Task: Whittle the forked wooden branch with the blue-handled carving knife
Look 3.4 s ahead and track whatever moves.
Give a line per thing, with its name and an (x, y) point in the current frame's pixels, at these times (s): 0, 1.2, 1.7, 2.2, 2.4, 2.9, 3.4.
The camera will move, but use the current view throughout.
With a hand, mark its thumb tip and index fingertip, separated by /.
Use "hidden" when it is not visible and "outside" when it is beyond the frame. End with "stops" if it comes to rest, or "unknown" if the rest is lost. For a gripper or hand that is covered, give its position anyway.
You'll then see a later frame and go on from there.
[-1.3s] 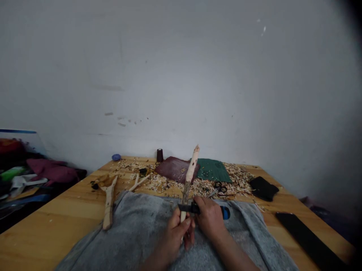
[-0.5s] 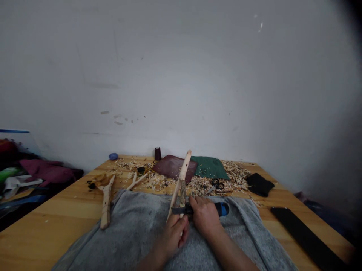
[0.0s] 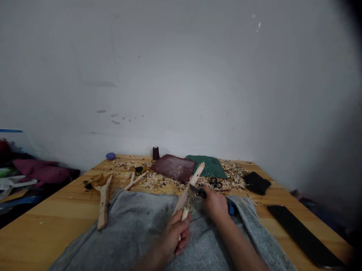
forked wooden branch with a bark patch: (188, 189) (185, 185) (185, 185) (185, 186) (185, 186) (184, 189) (180, 181)
blue and black carving knife: (214, 199) (201, 205) (197, 212) (199, 206) (199, 205) (196, 210) (196, 213)
right hand: (207, 196)/(203, 191) (196, 204)/(194, 201) (191, 209)/(188, 209) (195, 202)/(192, 202) (196, 199)/(193, 198) (192, 208)/(189, 205) (189, 212)/(187, 211)

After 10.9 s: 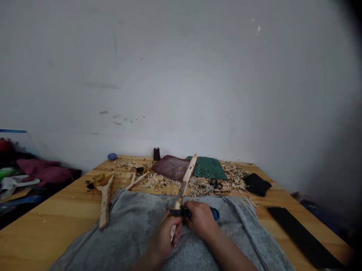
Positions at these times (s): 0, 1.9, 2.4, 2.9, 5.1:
forked wooden branch with a bark patch: (184, 183) (199, 191) (190, 207) (165, 208) (162, 239)
blue and black carving knife: (193, 213) (220, 193) (204, 219) (193, 219) (208, 222)
left hand: (180, 217)/(177, 227) (182, 211)/(180, 213) unknown
right hand: (189, 216)/(185, 212) (210, 187)/(216, 188) (192, 218)/(187, 209) (185, 217)/(176, 212) (196, 215)/(189, 211)

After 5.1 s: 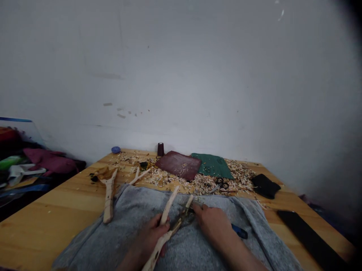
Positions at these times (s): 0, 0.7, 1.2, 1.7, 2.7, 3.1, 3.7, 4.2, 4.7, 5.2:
blue and black carving knife: (215, 222) (213, 226) (215, 227) (215, 229) (210, 227) (209, 216) (220, 228) (219, 227) (215, 230) (218, 227)
right hand: (202, 214)/(195, 209) (205, 222)/(196, 213) (208, 222)/(197, 212) (206, 224)/(197, 222) (199, 217)/(195, 213) (199, 210)/(194, 206) (207, 222)/(199, 217) (204, 218)/(199, 214) (202, 218)/(198, 214) (204, 215)/(199, 210)

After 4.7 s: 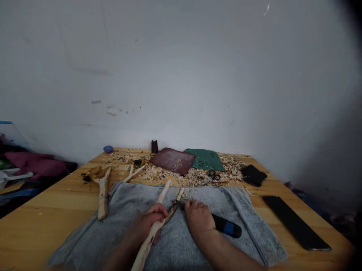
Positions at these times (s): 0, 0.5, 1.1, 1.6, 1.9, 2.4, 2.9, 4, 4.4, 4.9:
forked wooden branch with a bark patch: (157, 226) (159, 232) (161, 234) (161, 233) (160, 231) (155, 223) (155, 224) (159, 228) stops
blue and black carving knife: (207, 218) (209, 215) (209, 214) (207, 209) (209, 214) (208, 221) (203, 215) (210, 231) (206, 227) (202, 212)
left hand: (162, 216)/(165, 217) (165, 219)/(168, 220) (168, 221)/(171, 224) (167, 220)/(169, 223) (166, 220)/(168, 220) (160, 211)/(161, 211) (161, 212)/(160, 213) (164, 213)/(162, 215) stops
right hand: (195, 208)/(191, 205) (197, 206)/(192, 202) (196, 211)/(190, 208) (193, 202)/(190, 199) (197, 207)/(190, 203) (195, 213)/(188, 208) (191, 204)/(188, 202) (193, 217)/(187, 209) (190, 211)/(187, 208) (188, 200)/(186, 199)

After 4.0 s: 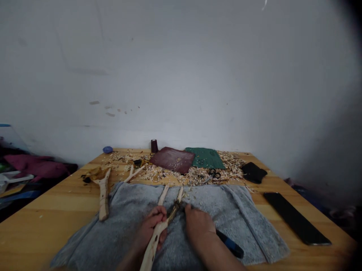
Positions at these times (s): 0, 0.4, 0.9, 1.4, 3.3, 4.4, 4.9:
forked wooden branch with a bark patch: (161, 227) (163, 229) (163, 227) (163, 229) (167, 195) (167, 203) (166, 201)
blue and black carving knife: (212, 230) (208, 226) (203, 210) (213, 225) (206, 193) (198, 186) (204, 183)
left hand: (165, 213)/(163, 215) (166, 213)/(165, 216) (167, 212)/(166, 215) (166, 214)/(165, 215) (172, 185)/(174, 191) (176, 191)/(173, 197) (174, 189)/(171, 182)
right hand: (195, 216)/(189, 208) (192, 210)/(188, 207) (189, 199)/(187, 198) (196, 214)/(189, 209) (196, 182)/(199, 188) (191, 181)/(190, 168) (204, 172)/(200, 179)

